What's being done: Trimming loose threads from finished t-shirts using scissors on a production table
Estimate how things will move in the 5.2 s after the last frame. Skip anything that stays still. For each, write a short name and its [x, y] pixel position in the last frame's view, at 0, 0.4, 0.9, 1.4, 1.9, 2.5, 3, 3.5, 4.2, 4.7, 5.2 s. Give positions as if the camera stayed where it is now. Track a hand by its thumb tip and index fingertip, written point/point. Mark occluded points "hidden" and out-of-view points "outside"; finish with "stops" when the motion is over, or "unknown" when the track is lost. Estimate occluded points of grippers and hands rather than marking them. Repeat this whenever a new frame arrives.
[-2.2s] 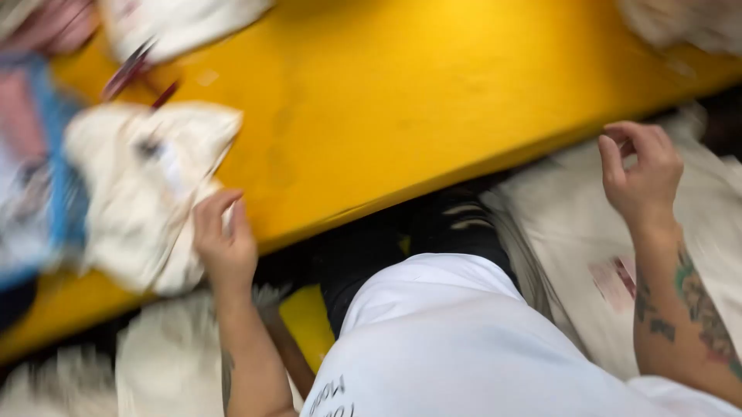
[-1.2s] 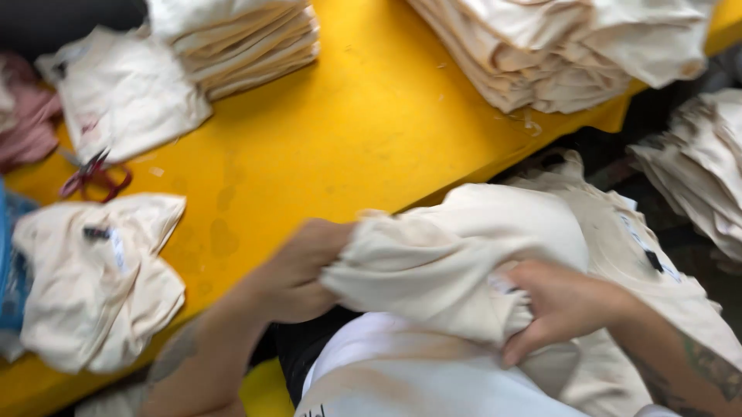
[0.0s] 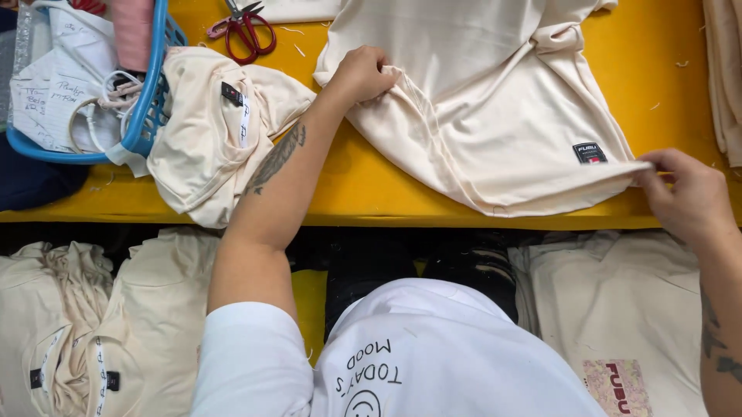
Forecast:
cream t-shirt: [475, 93] [494, 41] [458, 35] [469, 43] [476, 44] [459, 37] [473, 52] [467, 69] [463, 63] [459, 66] [465, 71]
red-handled scissors: [243, 25] [243, 25] [243, 25] [243, 25] [243, 25] [243, 25] [243, 25] [243, 25] [224, 33] [293, 59] [372, 115]
right hand: [643, 166]/[643, 161] [732, 61]/[731, 53] [715, 57]/[687, 48] [631, 76]/[649, 78] [563, 64]/[549, 63] [580, 61]/[567, 53] [593, 63]/[576, 50] [620, 94]/[618, 85] [562, 104]/[560, 106] [525, 111]/[533, 107] [508, 110]/[513, 106]

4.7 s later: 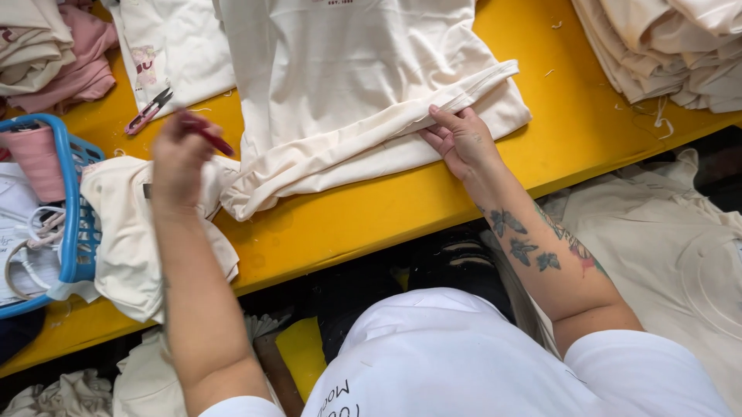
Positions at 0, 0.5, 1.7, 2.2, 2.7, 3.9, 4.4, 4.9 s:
red-handled scissors: [203, 133] [293, 160] [348, 157] [359, 148] [358, 151] [372, 137] [382, 138] [382, 151]
left hand: [216, 133]/[207, 122] [316, 185]/[303, 170] [328, 187]/[336, 155] [336, 180]/[344, 154] [334, 179]/[342, 158] [348, 165]/[355, 141] [357, 166]/[365, 138] [358, 175]/[363, 151]
right hand: [434, 107]/[441, 100] [419, 111]/[425, 105] [392, 132]/[398, 118] [393, 135]/[398, 118] [396, 133]/[400, 119] [415, 113]/[422, 101] [419, 115]/[427, 101] [430, 111]/[434, 97]

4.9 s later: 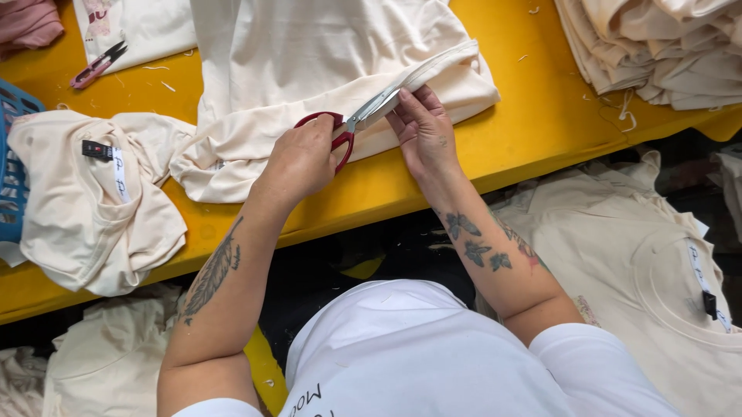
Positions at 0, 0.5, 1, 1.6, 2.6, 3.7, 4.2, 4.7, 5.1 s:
cream t-shirt: [330, 64] [321, 76] [321, 74] [323, 70] [324, 69] [327, 67] [325, 62] [326, 60] [320, 65]
red-handled scissors: [348, 126] [352, 126] [354, 121] [351, 117] [357, 119] [368, 109] [372, 109] [378, 122] [316, 134]
left hand: [322, 151]/[329, 126] [328, 157]/[334, 128] [329, 152]/[335, 127] [326, 146]/[333, 123] [335, 147]/[337, 125] [345, 140]/[349, 114] [344, 140]/[352, 114] [368, 146]/[367, 123] [300, 160]/[305, 136]
right hand: [401, 89]/[406, 75] [393, 108]/[400, 89] [392, 109]/[401, 91] [413, 87]/[419, 69] [421, 82]/[423, 69] [410, 90]/[418, 68] [404, 89]/[415, 68] [432, 84]/[424, 80] [429, 85]/[420, 79]

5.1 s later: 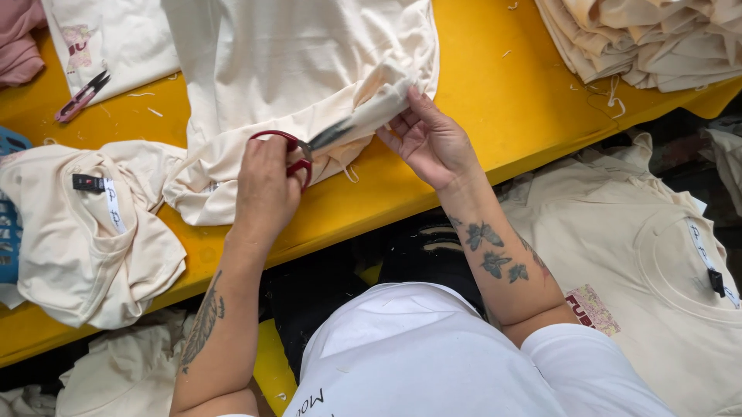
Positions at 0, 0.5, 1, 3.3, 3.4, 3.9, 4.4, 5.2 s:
cream t-shirt: [301, 81] [299, 83] [297, 85] [375, 63] [375, 67] [380, 76] [384, 88] [389, 86]
red-handled scissors: [305, 148] [320, 146] [322, 155] [240, 181] [254, 177] [277, 200] [292, 209] [303, 194]
left hand: [291, 176]/[294, 152] [306, 183]/[303, 147] [305, 194]/[305, 170] [267, 211]/[261, 190] [276, 203]/[268, 184] [291, 217]/[279, 205] [283, 239]/[285, 212] [296, 222]/[293, 200]
right hand: [412, 91]/[403, 86] [369, 119]/[371, 95] [359, 129]/[360, 105] unknown

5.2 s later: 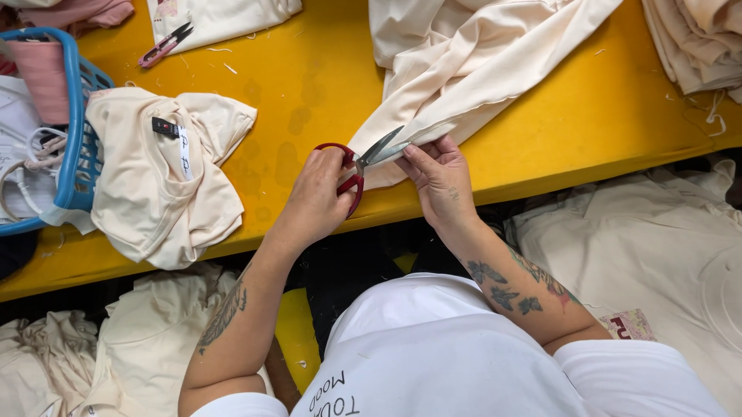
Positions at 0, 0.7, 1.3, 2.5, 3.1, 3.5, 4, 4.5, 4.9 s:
red-handled scissors: [358, 164] [358, 160] [357, 157] [371, 144] [384, 136] [391, 119] [372, 136] [372, 141] [380, 140]
left hand: [347, 192]/[348, 169] [337, 189]/[345, 159] [331, 182]/[340, 162] [344, 167]/[352, 145] [357, 158]/[366, 134] [380, 150]/[379, 128] [357, 170]/[365, 144] [351, 170]/[359, 137] [355, 161]/[366, 133]
right hand: [403, 144]/[415, 126] [401, 149]/[410, 134] [402, 146]/[410, 133] [437, 117]/[445, 103] [429, 126]/[439, 114] [424, 123]/[436, 108] [434, 117]/[446, 100] [430, 126]/[444, 106] [430, 131]/[441, 116]

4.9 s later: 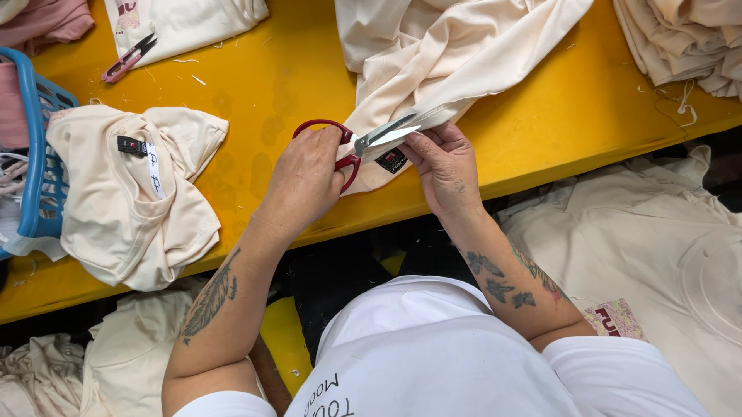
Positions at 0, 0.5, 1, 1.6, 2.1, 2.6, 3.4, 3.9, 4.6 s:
cream t-shirt: [441, 64] [443, 63] [440, 65] [444, 65] [441, 65] [431, 62] [421, 65] [421, 73] [428, 69]
red-handled scissors: [357, 146] [353, 140] [345, 154] [344, 155] [341, 131] [310, 163] [284, 169] [296, 153] [334, 162]
left hand: [332, 169]/[342, 139] [328, 169]/[335, 145] [319, 182]/[326, 151] [318, 182]/[326, 150] [333, 164]/[332, 145] [315, 186]/[311, 169] [296, 189]/[288, 177] [283, 186]/[282, 155] [323, 192]/[323, 163]
right hand: [407, 135]/[417, 119] [409, 129]/[418, 114] [410, 130]/[426, 110] [394, 139]/[415, 110] [388, 141]/[406, 112] [470, 76]/[468, 63] [433, 95]/[434, 93] [392, 125]/[403, 109] [386, 136]/[389, 122]

